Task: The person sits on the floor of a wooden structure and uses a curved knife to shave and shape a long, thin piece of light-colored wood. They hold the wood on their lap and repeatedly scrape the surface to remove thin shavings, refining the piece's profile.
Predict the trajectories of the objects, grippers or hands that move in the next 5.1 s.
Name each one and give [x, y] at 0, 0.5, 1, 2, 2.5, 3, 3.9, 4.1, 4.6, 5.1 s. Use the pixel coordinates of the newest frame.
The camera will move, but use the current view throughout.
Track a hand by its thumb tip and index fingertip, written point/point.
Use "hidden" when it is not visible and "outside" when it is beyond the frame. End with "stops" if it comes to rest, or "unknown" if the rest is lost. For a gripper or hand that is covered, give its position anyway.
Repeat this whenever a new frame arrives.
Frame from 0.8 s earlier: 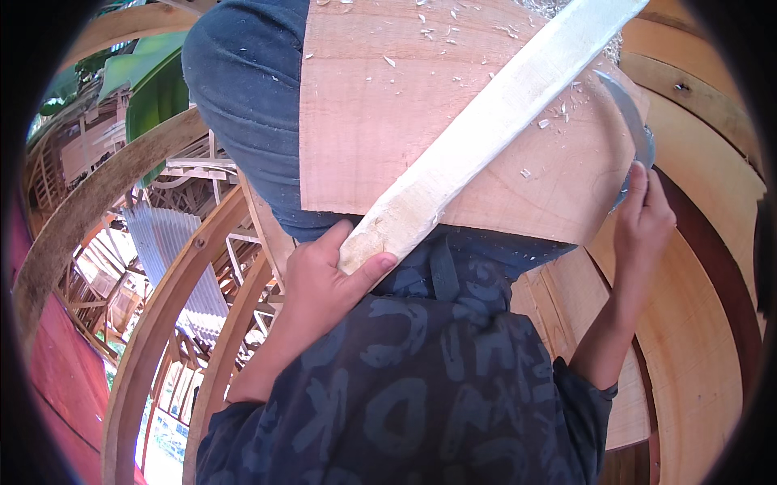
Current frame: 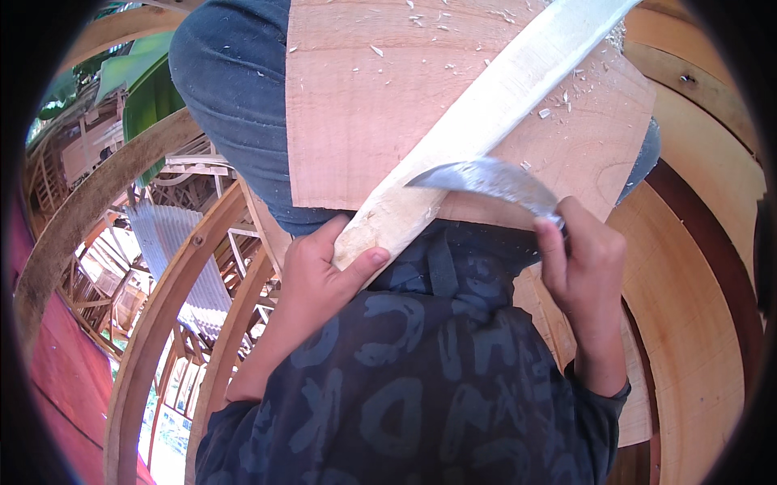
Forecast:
long pale wooden stick: [486, 113] [482, 110] [477, 118] [481, 121] [483, 125] [485, 123] [494, 130] [497, 135] [501, 128] [500, 128]
curved knife: [510, 184] [637, 120] [642, 104] [572, 130] [507, 185] [491, 202] [631, 137] [506, 208] [528, 205] [608, 166]
left hand: [387, 249]/[366, 236] [378, 249]/[375, 234] [378, 248]/[381, 233] [384, 249]/[385, 231] [386, 248]/[381, 237] [383, 246]/[389, 234] [389, 254]/[371, 251] [389, 251]/[379, 247] [390, 247]/[395, 237] [388, 247]/[394, 237]
right hand: [544, 207]/[568, 218] [630, 162]/[628, 186] [637, 152]/[633, 177] [584, 174]/[597, 187] [530, 205]/[555, 212] [510, 223]/[542, 226] [617, 188]/[624, 206] [538, 231]/[560, 241] [547, 233]/[566, 243] [595, 209]/[602, 225]

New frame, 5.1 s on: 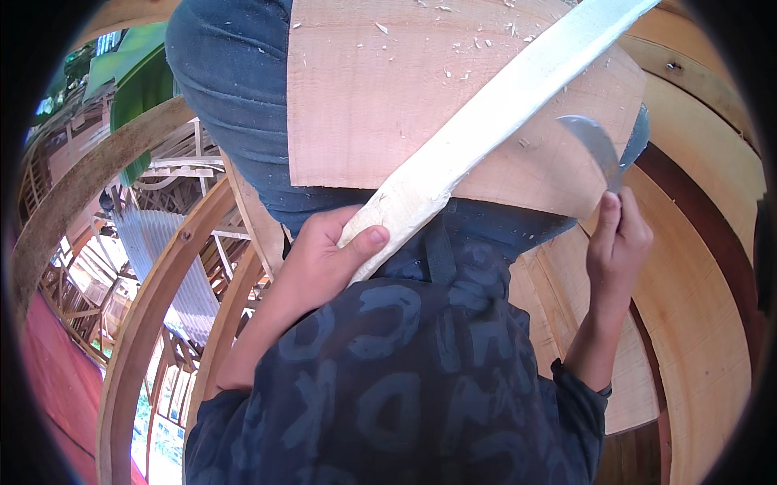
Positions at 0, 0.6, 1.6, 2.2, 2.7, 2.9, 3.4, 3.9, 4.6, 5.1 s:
long pale wooden stick: [495, 110] [485, 114] [485, 108] [481, 109] [489, 106] [469, 103] [467, 103] [474, 100] [467, 77] [557, 55]
curved knife: [601, 148] [500, 192] [580, 159] [583, 140] [544, 160] [531, 155] [621, 99] [627, 82] [621, 69] [512, 92]
left hand: [385, 230]/[389, 223] [384, 228]/[392, 219] [381, 230]/[385, 221] [381, 228]/[365, 226] [386, 223]/[356, 214] [382, 218]/[359, 209] [384, 219]/[359, 210] [387, 221]/[360, 209] [319, 228]/[290, 221] [263, 50]/[301, 24]
right hand: [591, 190]/[597, 206] [526, 212]/[548, 220] [565, 203]/[576, 219] [570, 191]/[583, 208] [555, 193]/[574, 209] [542, 198]/[559, 216] [618, 145]/[620, 169] [626, 127]/[628, 155] [626, 102]/[623, 127] [531, 135]/[552, 136]

